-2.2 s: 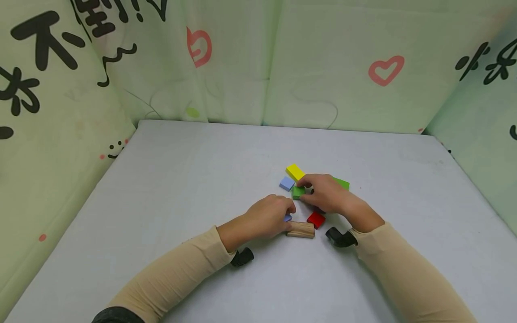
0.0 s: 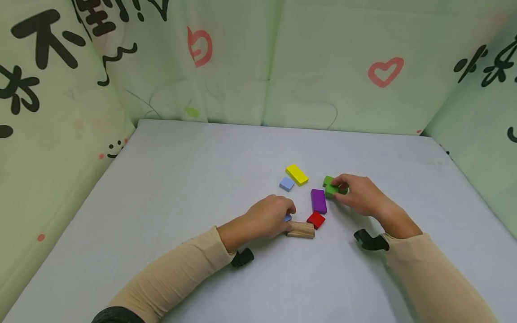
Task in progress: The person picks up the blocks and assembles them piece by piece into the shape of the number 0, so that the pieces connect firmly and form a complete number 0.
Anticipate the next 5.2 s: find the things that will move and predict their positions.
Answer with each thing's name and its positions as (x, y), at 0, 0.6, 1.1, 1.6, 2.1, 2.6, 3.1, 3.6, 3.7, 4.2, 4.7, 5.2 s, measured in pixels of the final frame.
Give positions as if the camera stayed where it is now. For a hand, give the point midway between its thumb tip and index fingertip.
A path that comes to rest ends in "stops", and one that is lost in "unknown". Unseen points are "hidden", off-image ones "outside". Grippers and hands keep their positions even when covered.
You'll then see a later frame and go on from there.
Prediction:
small green square block: (331, 191) (331, 188) (329, 185) (325, 180) (322, 178) (319, 181) stops
long green rectangular block: (335, 183) (334, 182) (332, 177) (328, 172) (326, 170) stops
right hand: (337, 189) (336, 187) (334, 182) (330, 177) (328, 176) (324, 180) (324, 179) (322, 178) stops

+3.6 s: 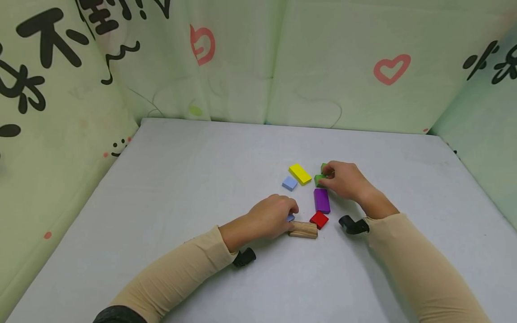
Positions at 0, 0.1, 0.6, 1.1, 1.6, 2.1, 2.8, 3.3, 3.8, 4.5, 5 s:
right hand: (326, 177) (325, 177) (323, 177) (323, 178) (323, 179) (323, 180) (323, 180) (323, 180) (323, 180) (326, 181) (327, 190)

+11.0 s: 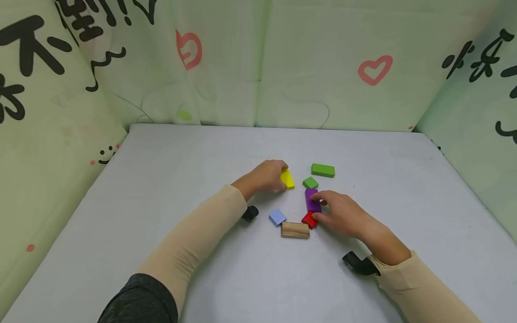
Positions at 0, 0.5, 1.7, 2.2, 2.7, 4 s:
yellow rectangular block: (287, 179) (281, 182) (275, 192) (274, 196) (273, 197) hidden
left hand: (293, 176) (288, 180) (283, 190) (282, 195) (281, 195) unknown

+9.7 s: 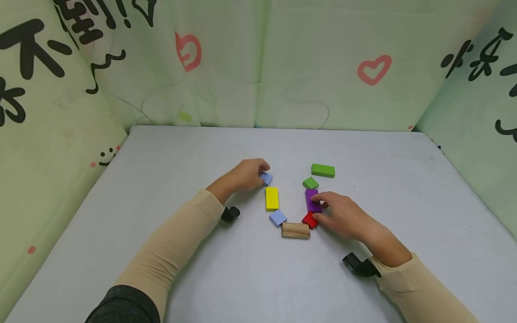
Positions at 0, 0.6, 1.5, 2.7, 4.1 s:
light blue square block: (266, 179) (267, 178) (272, 180) (276, 181) (277, 181)
left hand: (273, 175) (276, 176) (280, 177) stops

